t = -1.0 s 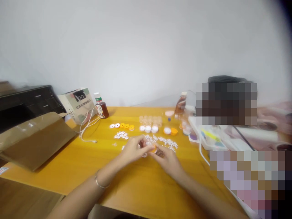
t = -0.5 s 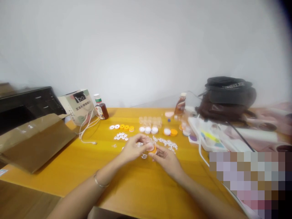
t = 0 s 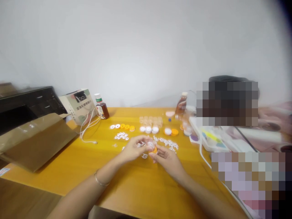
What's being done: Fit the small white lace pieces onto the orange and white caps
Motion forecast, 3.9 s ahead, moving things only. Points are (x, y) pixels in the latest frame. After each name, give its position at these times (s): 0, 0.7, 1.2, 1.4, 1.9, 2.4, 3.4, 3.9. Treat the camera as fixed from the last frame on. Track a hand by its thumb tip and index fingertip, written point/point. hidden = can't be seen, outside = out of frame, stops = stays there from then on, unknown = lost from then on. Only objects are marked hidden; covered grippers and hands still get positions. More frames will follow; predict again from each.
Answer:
left hand: (153, 148)/(153, 142) (149, 147)/(155, 139) (149, 145)/(150, 134) (150, 147)/(150, 134) (149, 147)/(151, 134) (148, 144)/(149, 132) (151, 149)/(148, 132) (148, 144)/(149, 132)
right hand: (150, 153)/(149, 151) (150, 154)/(149, 158) (150, 153)/(149, 155) (150, 154)/(150, 155) (150, 153)/(149, 154) (150, 154)/(148, 150) (150, 153)/(149, 151) (151, 152)/(150, 152)

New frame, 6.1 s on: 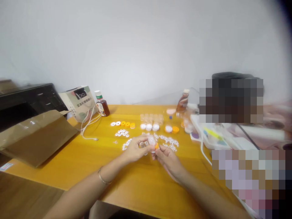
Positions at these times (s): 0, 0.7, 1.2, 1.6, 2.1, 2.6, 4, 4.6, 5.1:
small clear jar with orange cap: (153, 143) (157, 143) (187, 128) (189, 129) (190, 130) hidden (194, 136) stops
white round cap with center hole: (113, 124) (113, 124) (113, 124) (113, 124) (113, 124) (113, 124) (113, 124) (113, 124) (120, 119)
left hand: (155, 147)/(156, 146) (157, 154)/(159, 137) (147, 140)/(148, 131) (142, 135)/(144, 129) (120, 123)/(122, 119) (111, 126)/(113, 122) (156, 153)/(160, 151) (115, 126)/(113, 121) (122, 123)/(121, 117)
right hand: (156, 149)/(153, 153) (155, 145)/(156, 144) (183, 133)/(187, 130) (188, 134)/(191, 129) (189, 134)/(193, 127) (177, 131)/(179, 124) (161, 148)/(159, 151) (161, 148)/(160, 151) (162, 146)/(161, 149)

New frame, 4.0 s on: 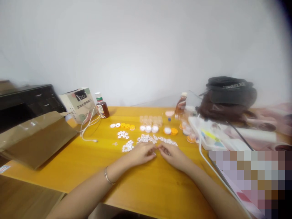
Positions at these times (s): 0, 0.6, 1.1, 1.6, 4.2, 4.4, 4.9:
white round cap with center hole: (113, 126) (113, 126) (120, 121) (154, 154) stops
left hand: (156, 155)/(160, 153) (114, 128)/(113, 123) (122, 124)/(121, 119) (155, 158)/(158, 154) (133, 142)/(136, 115) (135, 148)/(139, 130) (135, 150)/(138, 135)

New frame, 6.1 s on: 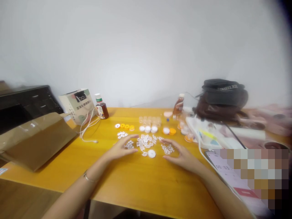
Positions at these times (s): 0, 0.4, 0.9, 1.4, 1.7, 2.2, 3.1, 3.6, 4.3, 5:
left hand: (136, 150)/(138, 135) (135, 150)/(137, 136) (118, 130)/(119, 127) (114, 143)/(114, 143) (115, 144)/(114, 145) (112, 144)/(112, 145) (154, 149)/(155, 148) (153, 150)/(155, 151) (152, 153)/(152, 153) (152, 153)/(154, 153)
right hand: (165, 155)/(161, 140) (163, 155)/(160, 142) (155, 155)/(153, 146) (152, 158)/(151, 150) (153, 156)/(152, 151) (157, 150)/(156, 144) (155, 151)/(155, 153) (156, 151)/(155, 153) (156, 156)/(155, 151) (157, 156)/(154, 152)

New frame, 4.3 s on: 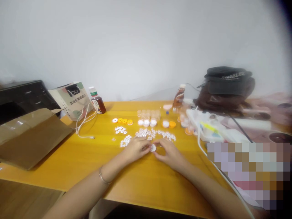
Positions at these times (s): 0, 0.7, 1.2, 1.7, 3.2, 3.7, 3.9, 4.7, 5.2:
left hand: (151, 147)/(151, 147) (151, 147)/(153, 148) (151, 148)/(154, 148) (149, 150)/(153, 150) (153, 148)/(151, 147) (151, 145)/(153, 144) (152, 146)/(154, 145) (125, 138)/(125, 139) (126, 139)/(125, 139)
right hand: (156, 151)/(154, 145) (156, 151)/(153, 146) (155, 151)/(153, 147) (155, 151)/(153, 149) (155, 151)/(153, 153) (154, 147)/(154, 141) stops

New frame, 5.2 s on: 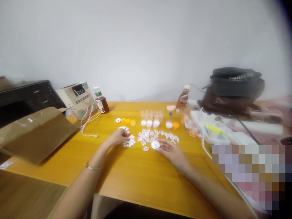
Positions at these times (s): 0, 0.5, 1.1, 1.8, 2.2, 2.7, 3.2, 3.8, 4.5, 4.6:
small white lace piece: (129, 137) (150, 142) (153, 146) (152, 145) hidden hidden hidden hidden hidden hidden
small white lace piece: hidden hidden hidden hidden hidden hidden (134, 137) (152, 143) stops
left hand: (129, 139)/(128, 139) (149, 144)/(149, 144) (153, 145)/(156, 146) (153, 146)/(152, 144) (154, 145)/(152, 141) (130, 134)/(133, 135) (130, 137)/(133, 138) (150, 145)/(155, 145) (152, 149)/(156, 148) (151, 149)/(156, 149)
right hand: (157, 148)/(156, 140) (156, 149)/(153, 141) (154, 151)/(151, 144) (154, 152)/(150, 145) (153, 151)/(154, 142) (155, 149)/(155, 141) (155, 149)/(154, 142) (155, 150)/(156, 142) stops

